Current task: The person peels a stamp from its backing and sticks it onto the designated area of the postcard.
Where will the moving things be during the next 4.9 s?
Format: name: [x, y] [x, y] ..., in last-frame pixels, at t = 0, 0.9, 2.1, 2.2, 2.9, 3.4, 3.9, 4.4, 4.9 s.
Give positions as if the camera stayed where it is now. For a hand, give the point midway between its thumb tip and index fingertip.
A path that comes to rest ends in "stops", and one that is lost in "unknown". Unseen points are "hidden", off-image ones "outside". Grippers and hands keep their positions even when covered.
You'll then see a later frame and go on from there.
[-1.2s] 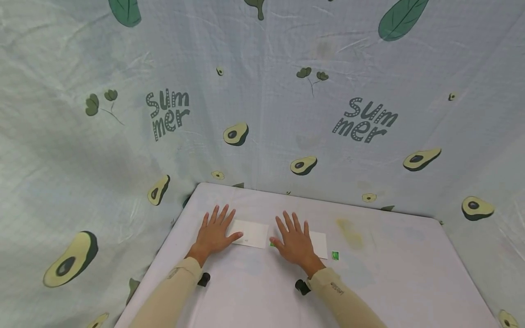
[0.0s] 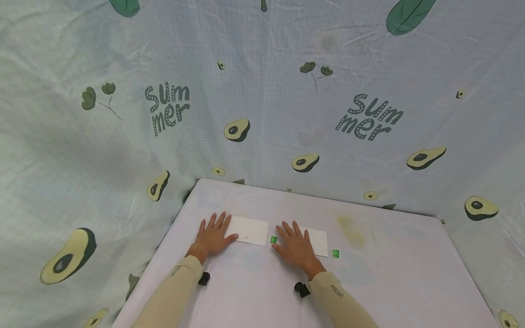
green postage stamp: [274, 240] [274, 240] [274, 238] [274, 239] [273, 239] [273, 238] [272, 238] [275, 234] [277, 229]

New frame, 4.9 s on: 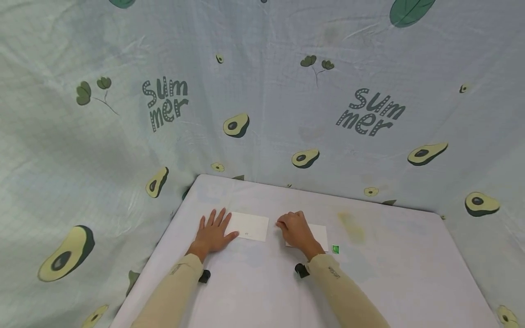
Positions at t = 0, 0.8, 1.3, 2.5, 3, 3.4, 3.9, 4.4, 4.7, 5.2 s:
green postage stamp: [277, 226] [284, 213] [281, 213] [279, 215] stops
left hand: [230, 223] [229, 224] [229, 224] [238, 219] [253, 213] [261, 212] [268, 214] [271, 215] stops
right hand: [274, 224] [280, 211] [277, 211] [274, 213] stops

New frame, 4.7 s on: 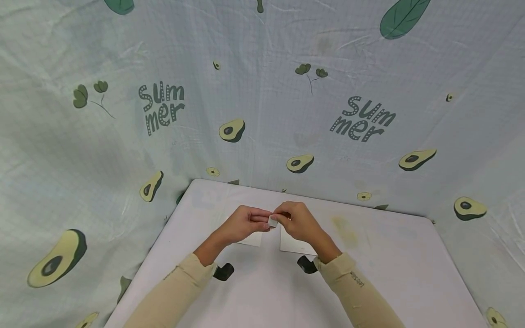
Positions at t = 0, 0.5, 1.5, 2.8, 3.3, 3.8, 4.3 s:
right hand: [268, 219] [268, 218] [268, 221] [271, 216] [272, 215] [278, 212] [284, 215]

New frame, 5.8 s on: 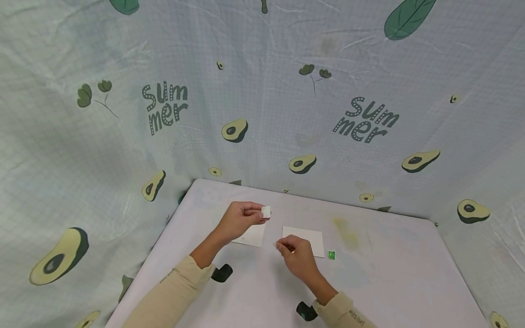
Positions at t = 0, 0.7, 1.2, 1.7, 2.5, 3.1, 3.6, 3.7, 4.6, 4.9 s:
green postage stamp: [266, 211] [269, 215] [271, 220] [273, 220] [276, 224] [275, 225] [276, 224] [277, 224] [281, 228] [280, 229]
small white stamp backing: [276, 245] [272, 263] stops
left hand: [261, 213] [264, 215] [266, 220] [269, 221] [273, 222] [270, 226] [268, 225] [267, 227] [242, 229] [234, 227]
right hand: [272, 246] [272, 230] [272, 223] [273, 224] [275, 227] [273, 223] [274, 222] [276, 222] [280, 227] [279, 228]

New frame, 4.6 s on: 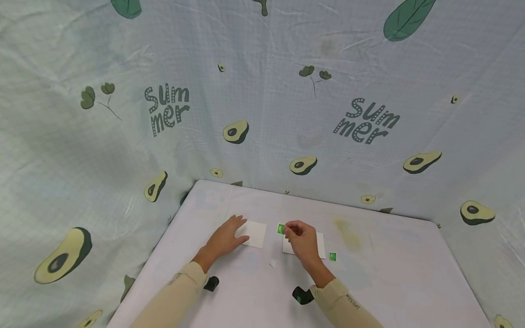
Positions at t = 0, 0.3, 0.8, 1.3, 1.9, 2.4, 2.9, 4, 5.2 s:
green postage stamp: [281, 229] [280, 229] [279, 232] [275, 232] [272, 232] [269, 230] [269, 228] [265, 227] [263, 227]
left hand: [243, 229] [235, 228] [229, 225] unknown
right hand: [281, 228] [280, 229] [278, 230] [274, 230] [271, 230] [268, 228] [268, 226] [264, 225] [262, 225]

